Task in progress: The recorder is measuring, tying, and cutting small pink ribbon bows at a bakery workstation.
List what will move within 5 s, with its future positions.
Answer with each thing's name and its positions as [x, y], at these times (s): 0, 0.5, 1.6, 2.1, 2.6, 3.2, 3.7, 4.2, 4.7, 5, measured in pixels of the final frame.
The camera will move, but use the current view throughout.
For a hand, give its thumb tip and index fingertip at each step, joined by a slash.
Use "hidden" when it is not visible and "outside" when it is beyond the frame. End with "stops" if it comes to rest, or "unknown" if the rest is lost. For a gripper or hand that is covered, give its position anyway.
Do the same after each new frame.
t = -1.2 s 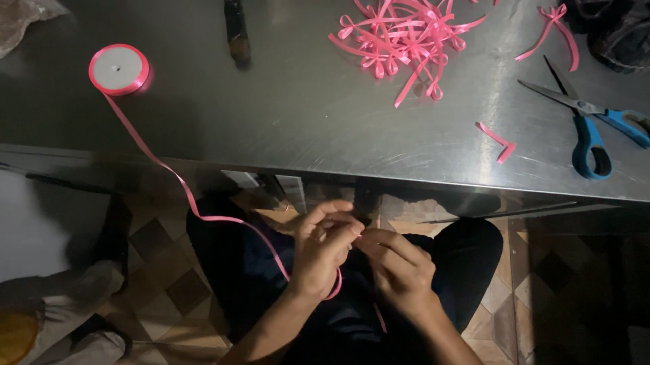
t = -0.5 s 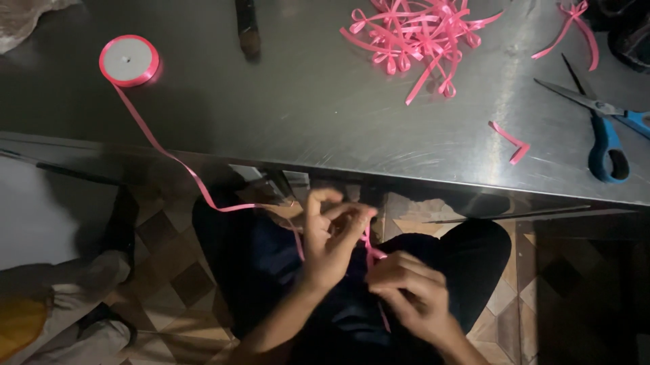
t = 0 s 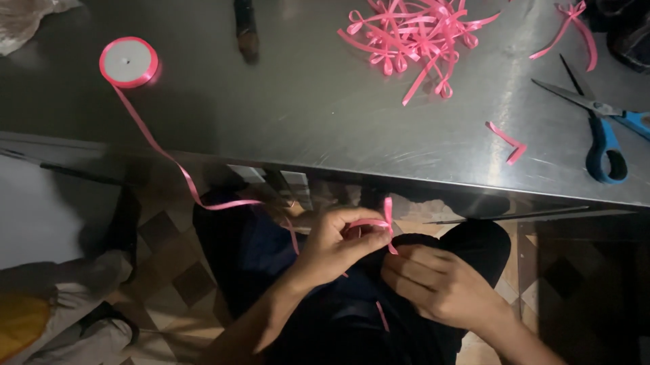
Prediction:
pink ribbon strand with bow: [388, 225] [380, 216] [375, 213] [393, 219] [408, 215] [427, 215] [388, 223] [378, 216] [385, 217] [399, 216]
left hand: [386, 235]/[390, 229] [374, 219]/[374, 214] [373, 218]/[375, 218] [380, 231]/[384, 223] [384, 234]/[386, 230] [352, 257]/[354, 250] [381, 233]/[380, 229] [375, 223]/[376, 224] [378, 224]/[379, 224] [386, 227]/[386, 226]
right hand: [406, 295]/[385, 271] [358, 286]/[360, 275] [373, 247]/[370, 247] [408, 224]/[407, 219] [407, 223]/[407, 218] [427, 220]/[424, 218] [395, 229]/[395, 222] [386, 234]/[389, 240] [391, 229]/[391, 217] [398, 223]/[396, 212]

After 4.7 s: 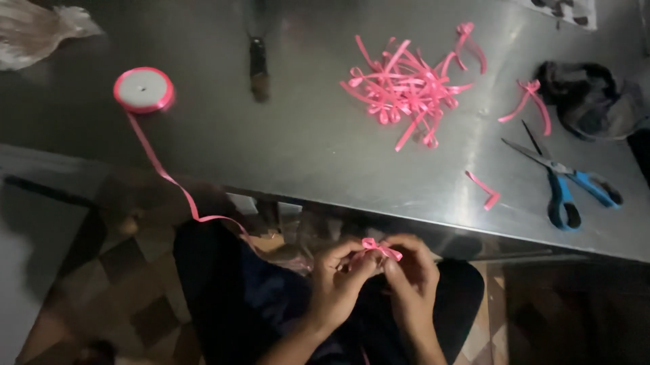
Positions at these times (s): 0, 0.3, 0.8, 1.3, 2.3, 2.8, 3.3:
pink ribbon strand with bow: [381, 248] [394, 248] [398, 247] [390, 250] [390, 263] [406, 249] [442, 214]
left hand: [375, 254]/[375, 254] [382, 258]/[382, 257] [383, 263]/[385, 257] [380, 259]/[380, 238] [382, 259]/[383, 251] [388, 257]/[391, 260] [376, 254]/[374, 254]
right hand: [386, 260]/[387, 248] [393, 254]/[391, 244] [400, 250]/[394, 247] [394, 257]/[391, 253] [392, 262]/[392, 251] [411, 244]/[416, 239] [452, 205]/[461, 202]

